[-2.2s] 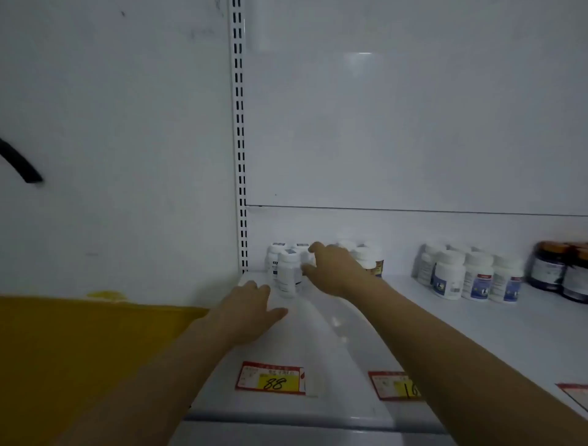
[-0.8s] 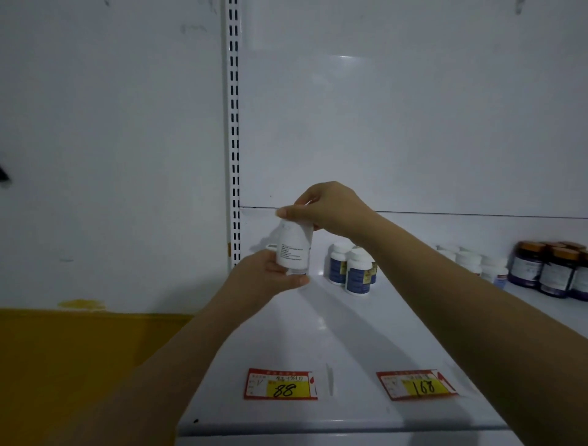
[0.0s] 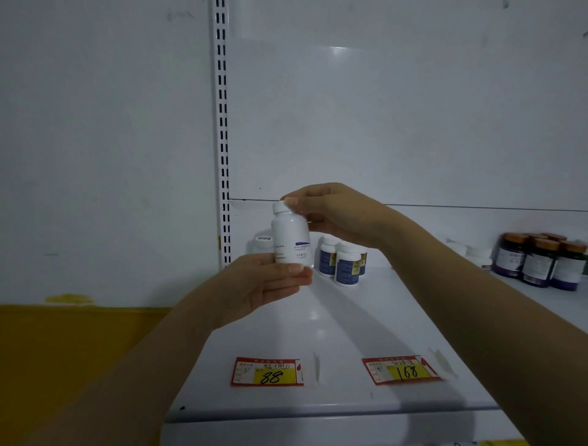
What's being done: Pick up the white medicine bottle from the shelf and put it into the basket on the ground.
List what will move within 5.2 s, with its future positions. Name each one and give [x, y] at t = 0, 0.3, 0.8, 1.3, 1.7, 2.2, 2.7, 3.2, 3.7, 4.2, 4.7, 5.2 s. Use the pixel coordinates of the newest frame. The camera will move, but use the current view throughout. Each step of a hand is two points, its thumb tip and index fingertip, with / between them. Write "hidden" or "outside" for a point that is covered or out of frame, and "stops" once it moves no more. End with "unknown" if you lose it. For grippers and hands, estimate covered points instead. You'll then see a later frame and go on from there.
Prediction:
white medicine bottle: [291, 236] [294, 233] [298, 233] [302, 246] [286, 263] [54, 267] outside outside outside outside outside outside
left hand: [296, 272]/[302, 260] [298, 265]/[291, 250] [307, 254]/[293, 240] [269, 276]/[261, 263] [253, 282]/[243, 276] [30, 309]/[15, 306] outside outside outside outside outside outside
right hand: [289, 204]/[281, 206] [292, 201]/[287, 196] [289, 200]/[290, 193] [287, 221]/[297, 211] [271, 241]/[282, 235] [39, 248]/[74, 232] outside outside outside outside outside outside

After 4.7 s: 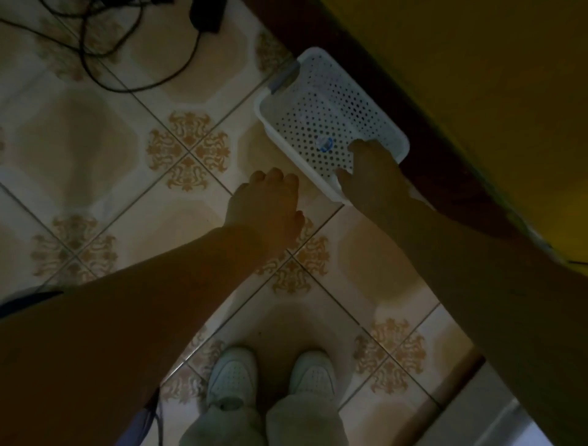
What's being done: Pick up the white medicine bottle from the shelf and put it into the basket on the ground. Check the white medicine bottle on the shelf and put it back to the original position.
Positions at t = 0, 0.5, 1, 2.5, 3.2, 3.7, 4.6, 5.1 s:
white medicine bottle: [355, 169] [394, 178] [394, 178] hidden hidden hidden hidden hidden

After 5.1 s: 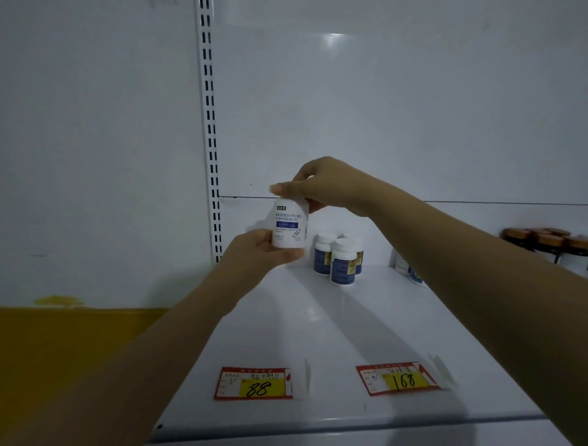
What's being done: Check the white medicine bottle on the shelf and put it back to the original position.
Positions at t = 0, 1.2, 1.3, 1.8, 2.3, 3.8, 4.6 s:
white medicine bottle: [290, 218] [297, 221] [290, 219] [298, 211] [301, 213] [298, 204] [294, 211]
left hand: [303, 249]/[293, 234] [309, 249]/[291, 234] [300, 249]/[284, 229] [313, 236]/[286, 218] [312, 242]/[297, 227] [311, 238]/[301, 223] [306, 249]/[289, 216]
right hand: [269, 186]/[293, 197] [288, 192]/[291, 200] [287, 195]/[288, 189] [298, 185]/[294, 186] [293, 180]/[289, 184] [301, 177]/[291, 188] [293, 195]/[288, 181]

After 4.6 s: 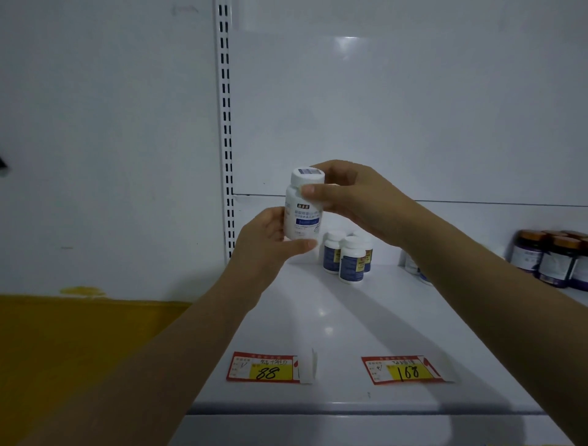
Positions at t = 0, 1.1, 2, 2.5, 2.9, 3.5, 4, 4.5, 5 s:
white medicine bottle: [304, 205] [321, 217] [312, 206] [293, 229] [288, 253] [290, 265] stops
white medicine bottle: hidden hidden hidden [266, 253] [266, 253] [263, 254] [274, 197] [301, 206] [309, 209]
left hand: [315, 243]/[299, 212] [328, 204]/[323, 240] [326, 242]/[310, 216] [283, 290]/[265, 270] [276, 298]/[254, 276] [276, 298]/[254, 277] [286, 246]/[263, 231] [315, 237]/[302, 222] [324, 241]/[309, 224]
right hand: [304, 191]/[299, 178] [303, 187]/[319, 219] [312, 181]/[308, 179] [287, 211]/[297, 210] [286, 237]/[287, 233] [257, 238]/[260, 232] [262, 169]/[270, 166] [293, 173]/[297, 179] [301, 176]/[305, 180]

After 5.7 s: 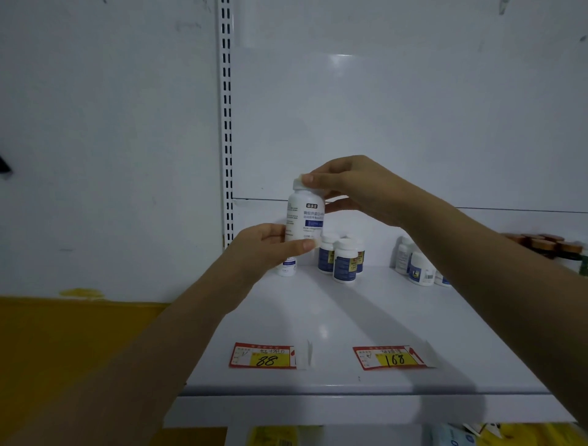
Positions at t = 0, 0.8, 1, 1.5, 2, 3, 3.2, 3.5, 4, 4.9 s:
white medicine bottle: [305, 213] [307, 213] [312, 212] [307, 210] [307, 217] [313, 213] [308, 209] [311, 213] [306, 201] [316, 207]
left hand: [313, 242]/[305, 228] [312, 242]/[303, 222] [315, 244]/[310, 224] [320, 243]/[310, 222] [320, 246]/[311, 225] [320, 245]/[310, 220] [316, 240]/[307, 221] [318, 243]/[310, 227] [309, 234]/[300, 193] [327, 218]/[321, 225]
right hand: [302, 179]/[302, 186] [298, 186]/[296, 186] [302, 184]/[298, 178] [311, 186]/[299, 183] [304, 186]/[290, 181] [314, 189]/[296, 180] [311, 184]/[301, 186] [312, 188]/[304, 197] [305, 210]/[307, 174] [306, 176]/[305, 189]

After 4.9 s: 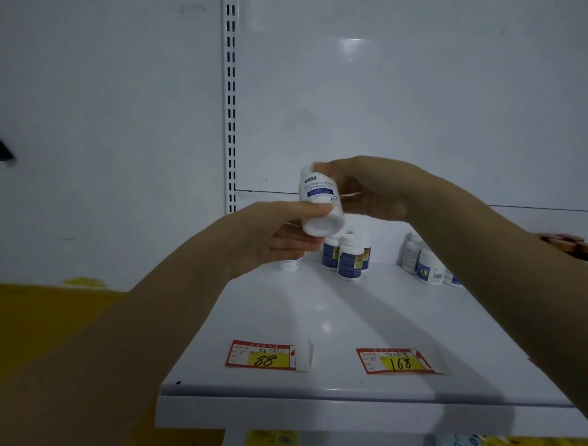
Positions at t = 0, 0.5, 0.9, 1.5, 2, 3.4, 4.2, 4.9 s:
white medicine bottle: [321, 200] [306, 216] [272, 213] [263, 240] [263, 247] [300, 246] stops
white bottle with blue and gold label: [350, 257] [350, 257] [350, 257] hidden hidden [376, 257] [439, 221] [434, 217]
left hand: [332, 212]/[326, 219] [313, 249]/[299, 222] [277, 279]/[254, 253] [272, 294]/[250, 271] [271, 296]/[251, 274] [361, 292]/[322, 275] [431, 245]/[396, 235] [422, 241]/[401, 231]
right hand: [311, 167]/[310, 181] [306, 193]/[301, 179] [269, 195]/[270, 188] [263, 228]/[266, 222] [265, 229]/[271, 220] [353, 239]/[345, 229] [411, 196]/[395, 191] [404, 190]/[391, 199]

